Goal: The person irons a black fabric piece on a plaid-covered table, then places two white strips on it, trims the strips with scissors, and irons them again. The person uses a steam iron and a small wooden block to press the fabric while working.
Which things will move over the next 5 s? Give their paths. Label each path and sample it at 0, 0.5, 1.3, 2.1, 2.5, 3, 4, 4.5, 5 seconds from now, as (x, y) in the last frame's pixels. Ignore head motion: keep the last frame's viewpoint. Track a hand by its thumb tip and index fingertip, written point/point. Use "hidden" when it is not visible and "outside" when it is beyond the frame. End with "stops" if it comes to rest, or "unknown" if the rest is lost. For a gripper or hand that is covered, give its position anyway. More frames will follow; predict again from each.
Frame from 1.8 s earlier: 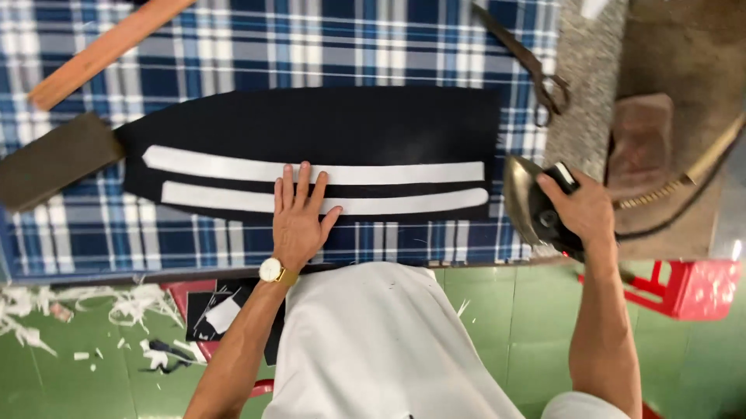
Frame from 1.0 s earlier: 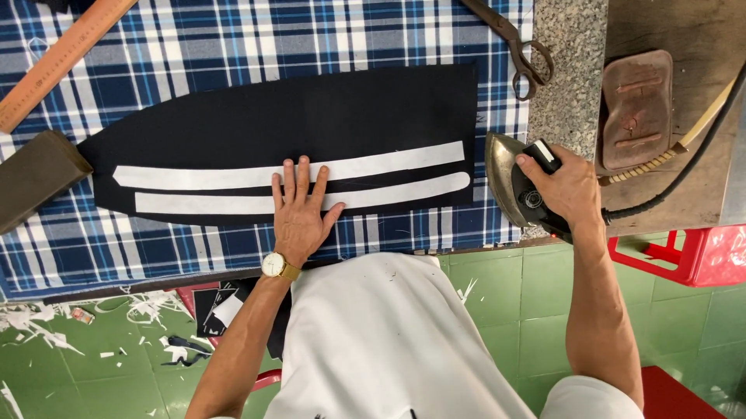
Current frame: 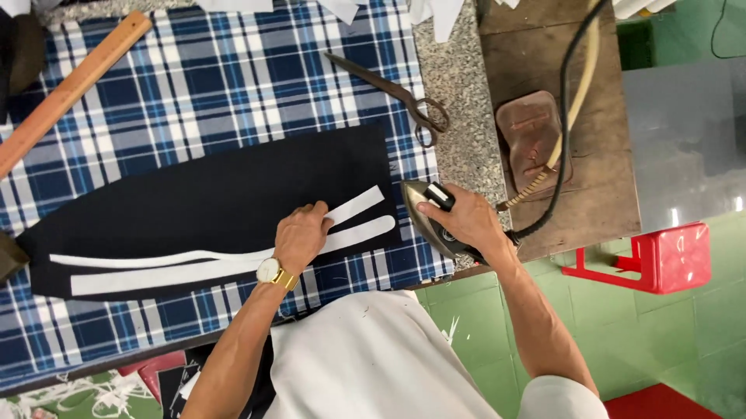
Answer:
steam iron: (437, 221) (539, 171) (558, 145) stops
large tailor's scissors: (399, 93) (399, 93) (400, 94) (441, 221) (425, 266) (411, 261) stops
white strip with pointed end: (231, 256) (250, 293) (343, 272) (383, 288) (397, 279) (391, 284) (394, 284) (396, 281) (398, 278)
left hand: (330, 223)/(324, 216) (308, 235)/(307, 221) (338, 216)/(336, 188) (386, 215)/(382, 177) (404, 206)/(401, 169) (389, 209)/(383, 177) (390, 212)/(381, 180) (391, 211)/(383, 179) (394, 211)/(389, 179)
right hand: (418, 205)/(440, 205) (523, 140)/(549, 146) (411, 128)/(404, 115) (428, 259)/(423, 257) (439, 329)/(399, 266) (413, 312)/(402, 253) (409, 310)/(404, 254) (406, 306)/(404, 256) (406, 295)/(406, 253)

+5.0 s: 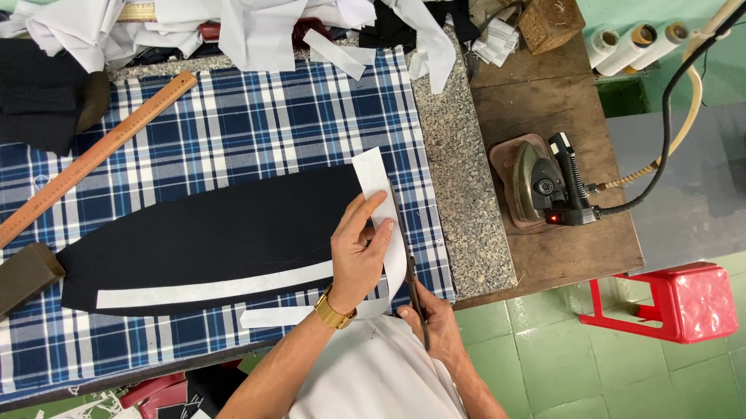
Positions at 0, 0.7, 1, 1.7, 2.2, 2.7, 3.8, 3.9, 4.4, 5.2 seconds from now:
large tailor's scissors: (411, 277) (411, 279) (411, 279) (410, 189) (382, 121) stops
white strip with pointed end: (393, 289) (391, 290) (391, 289) (328, 298) (4, 253) (207, 251) (231, 251) (234, 253) (242, 252) (231, 254)
left hand: (389, 222)/(385, 195) (387, 224)/(381, 196) (387, 224)/(381, 195) (261, 213)/(224, 184) (163, 235)/(155, 212) (320, 249)/(331, 239) (308, 285)/(296, 254) (282, 278)/(271, 249) (196, 286)/(175, 261) (202, 289)/(185, 259)
right hand: (401, 307)/(403, 270) (402, 311)/(400, 273) (402, 311)/(400, 274) (403, 223)/(418, 202) (398, 146)/(392, 123) (446, 224)/(446, 222) (326, 277)/(335, 249) (327, 271)/(335, 244) (323, 264)/(335, 237) (321, 264)/(331, 240)

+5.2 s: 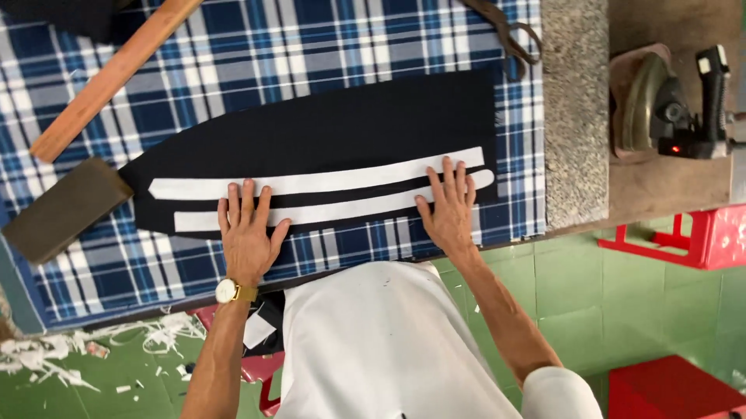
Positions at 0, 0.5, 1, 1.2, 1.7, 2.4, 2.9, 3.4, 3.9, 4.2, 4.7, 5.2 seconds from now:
white strip with pointed end: (319, 182) (325, 185) (324, 185) (323, 185) (326, 186) (334, 186) (327, 186) (325, 186) (316, 186) (318, 185) (329, 185) (327, 184)
left hand: (291, 219)/(270, 186) (295, 225)/(275, 191) (306, 224)/(287, 191) (326, 221)/(310, 187) (325, 220)/(309, 186) (284, 214)/(255, 186) (273, 215)/(246, 186) (273, 215)/(248, 187) (274, 216)/(248, 186) (273, 215)/(247, 186) (265, 214)/(233, 188) (258, 212)/(227, 186)

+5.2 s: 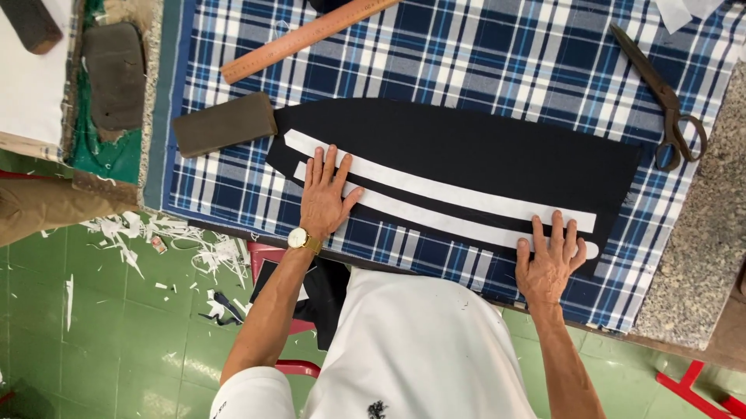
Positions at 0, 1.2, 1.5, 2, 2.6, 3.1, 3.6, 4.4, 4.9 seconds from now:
large tailor's scissors: (666, 98) (666, 98) (666, 98) (666, 98) (666, 98) (666, 98) (666, 98) (678, 191) (665, 378)
white strip with pointed end: (436, 190) (433, 188) (432, 189) (430, 187) (435, 191) (435, 189) (427, 185) (524, 194) outside
left hand: (365, 188)/(351, 155) (330, 175)/(322, 148) (332, 176)/(323, 147) (336, 177)/(324, 146) (370, 183)/(352, 152) (304, 150)/(308, 123) (322, 156)/(330, 135) (469, 215)/(483, 178) (737, 304)/outside
right hand: (521, 239)/(534, 218) (523, 238)/(535, 217) (521, 239)/(534, 218) (522, 237)/(533, 217) (523, 240)/(533, 219) (525, 238)/(534, 219) (629, 190)/(640, 175) (669, 225)/(683, 203) (635, 414)/(618, 362)

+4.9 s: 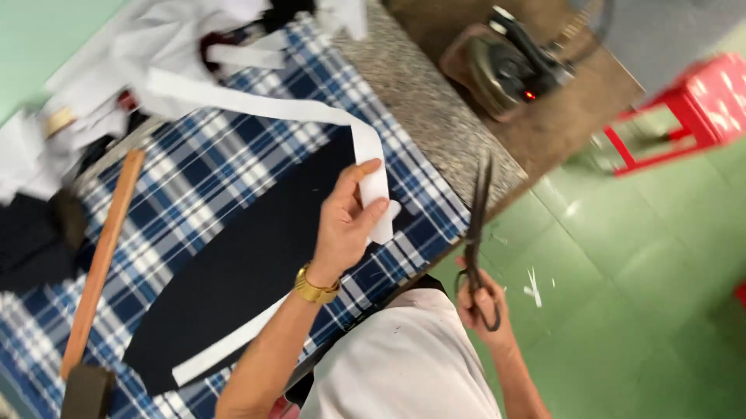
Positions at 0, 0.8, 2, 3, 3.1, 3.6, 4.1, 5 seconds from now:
large tailor's scissors: (473, 247) (446, 259) (433, 253) (434, 254) (435, 254) (452, 258) (482, 268) (514, 248)
white strip with pointed end: (321, 112) (393, 92) (351, 74) (336, 68) (336, 69) (379, 81) (439, 103) (432, 110)
left hand: (386, 203)/(374, 161) (426, 198)/(422, 162) (409, 196)/(404, 162) (407, 199)/(400, 165) (408, 199)/(400, 163) (434, 198)/(433, 164) (477, 208)/(484, 174) (463, 209)/(470, 174)
right hand: (482, 290)/(459, 262) (456, 313)/(432, 266) (439, 303)/(425, 261) (431, 297)/(427, 263) (432, 297)/(429, 263) (446, 299)/(445, 265) (472, 311)/(472, 280) (492, 284)/(504, 262)

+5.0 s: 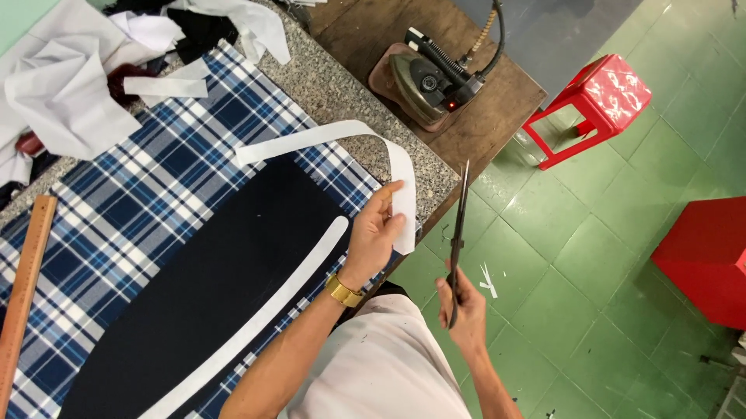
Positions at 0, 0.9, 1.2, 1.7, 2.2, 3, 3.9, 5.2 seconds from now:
large tailor's scissors: (456, 247) (272, 155) (233, 140) stops
white strip with pointed end: (361, 128) (242, 303) (206, 324) (186, 321) (188, 324) (191, 324) (198, 326) (200, 327)
left hand: (403, 217)/(405, 184) outside outside (186, 353)/(158, 345) (212, 353)/(181, 345) (200, 356)/(167, 346) (177, 373)/(137, 374) (174, 385)/(140, 379)
right hand: (440, 284)/(449, 261) (288, 179)/(280, 155) (263, 151)/(240, 135) (254, 258)/(247, 233) (300, 250)/(296, 226) (256, 298)/(244, 279) (260, 294)/(252, 264) (264, 297)/(256, 270)

